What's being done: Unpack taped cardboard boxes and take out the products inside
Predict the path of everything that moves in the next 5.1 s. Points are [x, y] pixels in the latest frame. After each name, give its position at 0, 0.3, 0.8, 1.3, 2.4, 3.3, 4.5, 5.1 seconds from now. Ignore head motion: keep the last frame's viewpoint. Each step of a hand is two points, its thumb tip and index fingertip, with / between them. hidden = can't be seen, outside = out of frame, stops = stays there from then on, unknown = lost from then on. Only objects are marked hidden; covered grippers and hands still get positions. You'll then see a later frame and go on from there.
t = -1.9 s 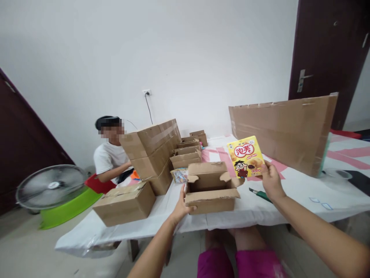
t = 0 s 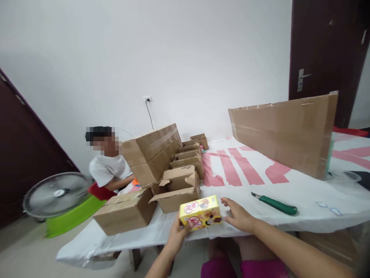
yellow snack box: [200, 214] [177, 210] [179, 210] [182, 197] [186, 183] stops
small cardboard box with torn flaps: [178, 192] [178, 192] [178, 192] [183, 181] [186, 171] stops
left hand: [191, 222]/[189, 210] [172, 221]/[161, 212] [174, 226]/[160, 218] [191, 207]/[186, 203] [194, 195]/[191, 191] [194, 214]/[191, 206] stops
right hand: [227, 221]/[221, 202] [225, 217]/[221, 212] [226, 213]/[223, 211] [226, 213]/[223, 211] [226, 211]/[224, 211] [226, 209]/[226, 211] stops

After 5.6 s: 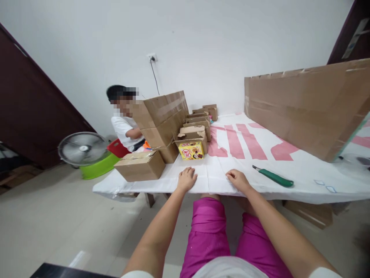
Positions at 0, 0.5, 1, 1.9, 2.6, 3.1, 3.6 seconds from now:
small taped cardboard box: [140, 166] [140, 166] [137, 166] [178, 172] [204, 172] stops
left hand: [195, 174]/[195, 170] [195, 175]/[194, 170] [163, 159]/[153, 153] [196, 181]/[190, 167] [182, 173]/[181, 171] [186, 173]/[185, 172] [188, 173]/[185, 172]

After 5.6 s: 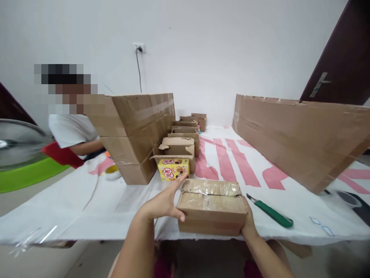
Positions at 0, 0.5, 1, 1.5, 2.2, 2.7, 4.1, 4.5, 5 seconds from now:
small taped cardboard box: [212, 205] [205, 202] [206, 199] [205, 202] [210, 199] [209, 200] [202, 203] [207, 204] [207, 207]
green utility knife: [271, 212] [263, 208] [224, 179] [215, 192] [254, 174] hidden hidden [259, 220] [259, 220]
left hand: [185, 222]/[187, 176] [190, 223]/[185, 178] [196, 218]/[188, 174] [196, 217]/[188, 175] [198, 214]/[190, 176] [199, 216]/[190, 174] [191, 193]/[197, 183] [191, 194]/[193, 190] [193, 195]/[191, 199]
right hand: [234, 201]/[228, 193] [260, 210]/[256, 200] [230, 182]/[218, 175] [223, 193]/[211, 190] [260, 178]/[252, 170] [256, 204]/[251, 200] [228, 216]/[220, 210] [223, 245]/[222, 236] [223, 203]/[221, 201]

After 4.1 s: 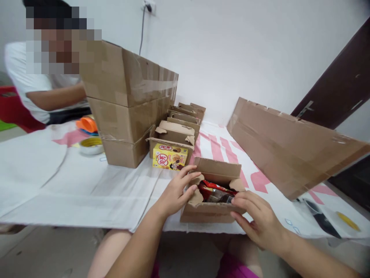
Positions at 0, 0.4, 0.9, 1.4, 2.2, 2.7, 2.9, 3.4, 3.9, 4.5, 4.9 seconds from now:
small taped cardboard box: [214, 197] [215, 199] [216, 202] [217, 202] [217, 201] [218, 201] [218, 201] [220, 202] [219, 206] [216, 201] [214, 201]
left hand: [196, 185]/[202, 175] [197, 186]/[198, 182] [198, 187]/[195, 191] [197, 187]/[195, 191] [197, 188]/[195, 191] [197, 188]/[196, 191] [198, 188]/[195, 191] [199, 188]/[200, 169] [198, 183]/[198, 173] [202, 191]/[202, 175] [200, 185]/[202, 174]
right hand: [236, 212]/[231, 206] [223, 240]/[223, 231] [228, 199]/[226, 197] [217, 193]/[215, 187] [230, 192]/[228, 178] [235, 189]/[230, 176] [237, 190]/[233, 177] [242, 175]/[240, 168] [236, 178]/[234, 174] [236, 192]/[236, 187] [221, 205]/[219, 184]

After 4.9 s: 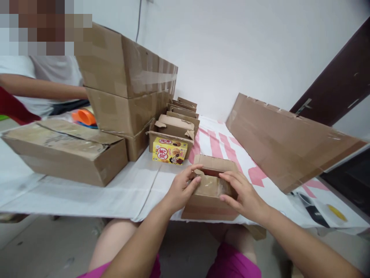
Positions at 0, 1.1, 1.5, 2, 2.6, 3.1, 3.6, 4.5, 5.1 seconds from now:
small taped cardboard box: [214, 192] [214, 192] [214, 193] [218, 193] [218, 193] [216, 193] [214, 199] [214, 194] [159, 166]
red snack packet: [213, 186] [213, 186] [213, 186] [213, 186] [213, 186] [213, 186] [213, 186] [217, 187] [230, 199]
left hand: [200, 177]/[202, 167] [201, 179]/[204, 172] [200, 180]/[204, 173] [199, 178]/[203, 174] [200, 177]/[203, 174] [201, 185]/[205, 178] [207, 201]/[206, 191] [188, 184]/[186, 174] [114, 158]/[92, 153]
right hand: [221, 195]/[219, 176] [222, 185]/[218, 185] [221, 187]/[219, 191] [224, 265]/[222, 268] [238, 249]/[230, 249] [237, 204]/[240, 182] [230, 201]/[228, 198] [239, 186]/[236, 186] [249, 195]/[246, 193]

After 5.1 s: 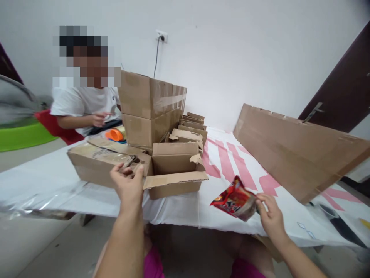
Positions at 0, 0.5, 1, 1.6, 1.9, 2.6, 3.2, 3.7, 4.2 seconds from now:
small taped cardboard box: [174, 172] [176, 171] [176, 171] [176, 171] [176, 171] [176, 171] [176, 171] [185, 160] [188, 155]
red snack packet: [236, 201] [232, 206] [235, 205] [237, 174] [240, 178] [207, 202] [166, 193] [179, 185] [184, 177]
left hand: [140, 166]/[125, 162] [219, 215]/[220, 203] [220, 205]/[218, 198] [224, 192]/[221, 173] [226, 191]/[223, 175] [192, 208]/[195, 196] [152, 196]/[150, 188] [167, 185]/[166, 177] [173, 181]/[168, 171]
right hand: [258, 201]/[255, 199] [241, 210]/[247, 197] [243, 218]/[251, 203] [244, 184]/[251, 171] [248, 189]/[254, 176] [222, 213]/[228, 200] [194, 204]/[197, 192] [195, 206]/[196, 192] [197, 203]/[197, 194]

